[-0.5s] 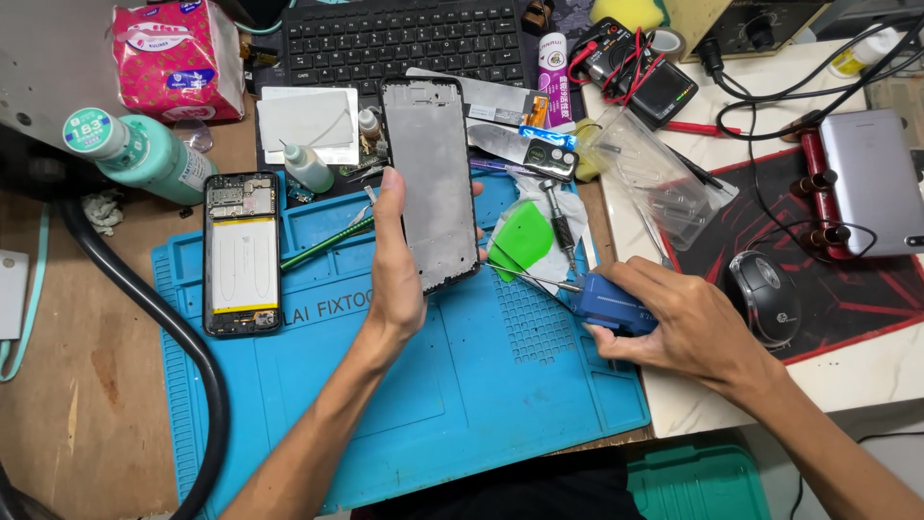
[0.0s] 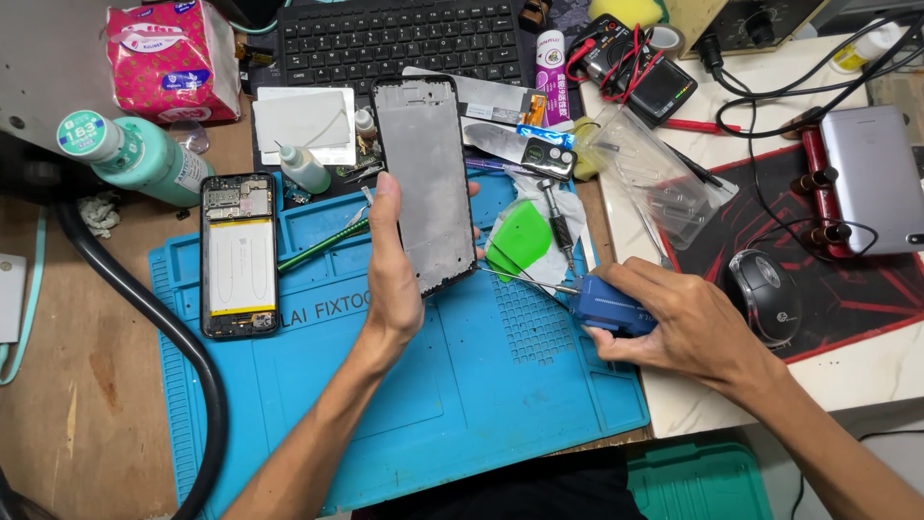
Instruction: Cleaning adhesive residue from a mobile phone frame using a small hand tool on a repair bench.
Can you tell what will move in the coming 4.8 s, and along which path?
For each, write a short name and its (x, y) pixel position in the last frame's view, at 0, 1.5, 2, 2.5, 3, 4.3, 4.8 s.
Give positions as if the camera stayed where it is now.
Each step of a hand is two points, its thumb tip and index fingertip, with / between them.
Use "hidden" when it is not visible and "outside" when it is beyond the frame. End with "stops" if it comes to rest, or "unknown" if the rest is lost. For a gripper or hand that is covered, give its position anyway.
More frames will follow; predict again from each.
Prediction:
phone frame with silver plate: (426, 183) (444, 185) (443, 185) (434, 184) (428, 186) (413, 184) (402, 188)
left hand: (382, 185)/(462, 167) (412, 214)/(488, 191) (413, 212)/(490, 186) (396, 208)/(483, 182) (387, 201)/(466, 165) (369, 187)/(454, 162) (355, 198)/(443, 165)

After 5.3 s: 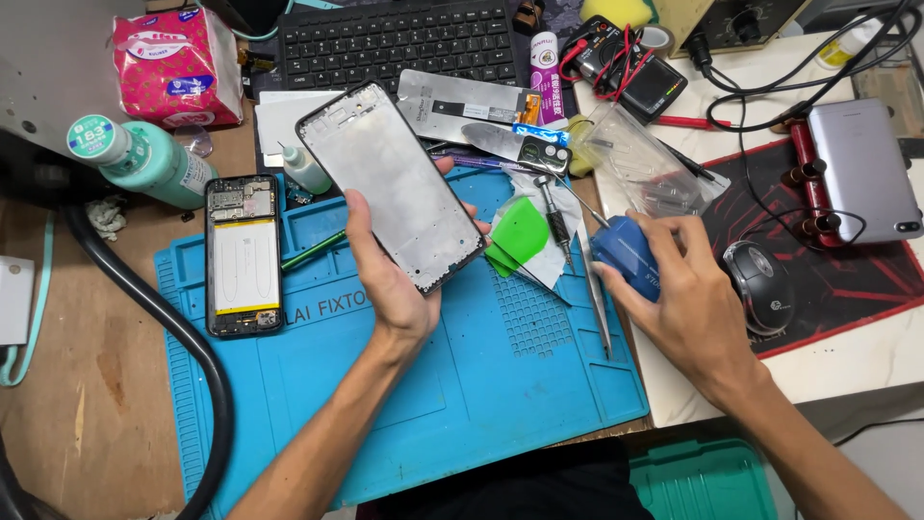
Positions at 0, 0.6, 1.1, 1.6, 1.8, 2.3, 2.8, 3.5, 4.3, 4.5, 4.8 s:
phone frame with silver plate: (391, 188) (377, 195) (370, 217) (385, 240) (391, 243) (391, 245) stops
blue electric glue remover tool: (638, 267) (657, 278) (648, 277) stops
black tweezers: (534, 279) (534, 279) (537, 252) (546, 260) (544, 263) (532, 257) stops
left hand: (352, 194)/(438, 158) (423, 218)/(416, 171) (441, 225)/(413, 204) (451, 247)/(430, 224) (454, 254)/(440, 232) (452, 237)/(443, 221) (457, 257)/(455, 248) (452, 239)/(442, 224) (453, 246)/(451, 237) stops
right hand: (604, 270)/(635, 226) (550, 283)/(563, 237) (522, 251)/(514, 227) (541, 262)/(532, 247) (529, 258)/(523, 246) (502, 242)/(505, 250) (501, 246)/(507, 257) (495, 243)/(506, 257) (502, 243)/(508, 261) (499, 243)/(508, 258) (499, 246)/(501, 250)

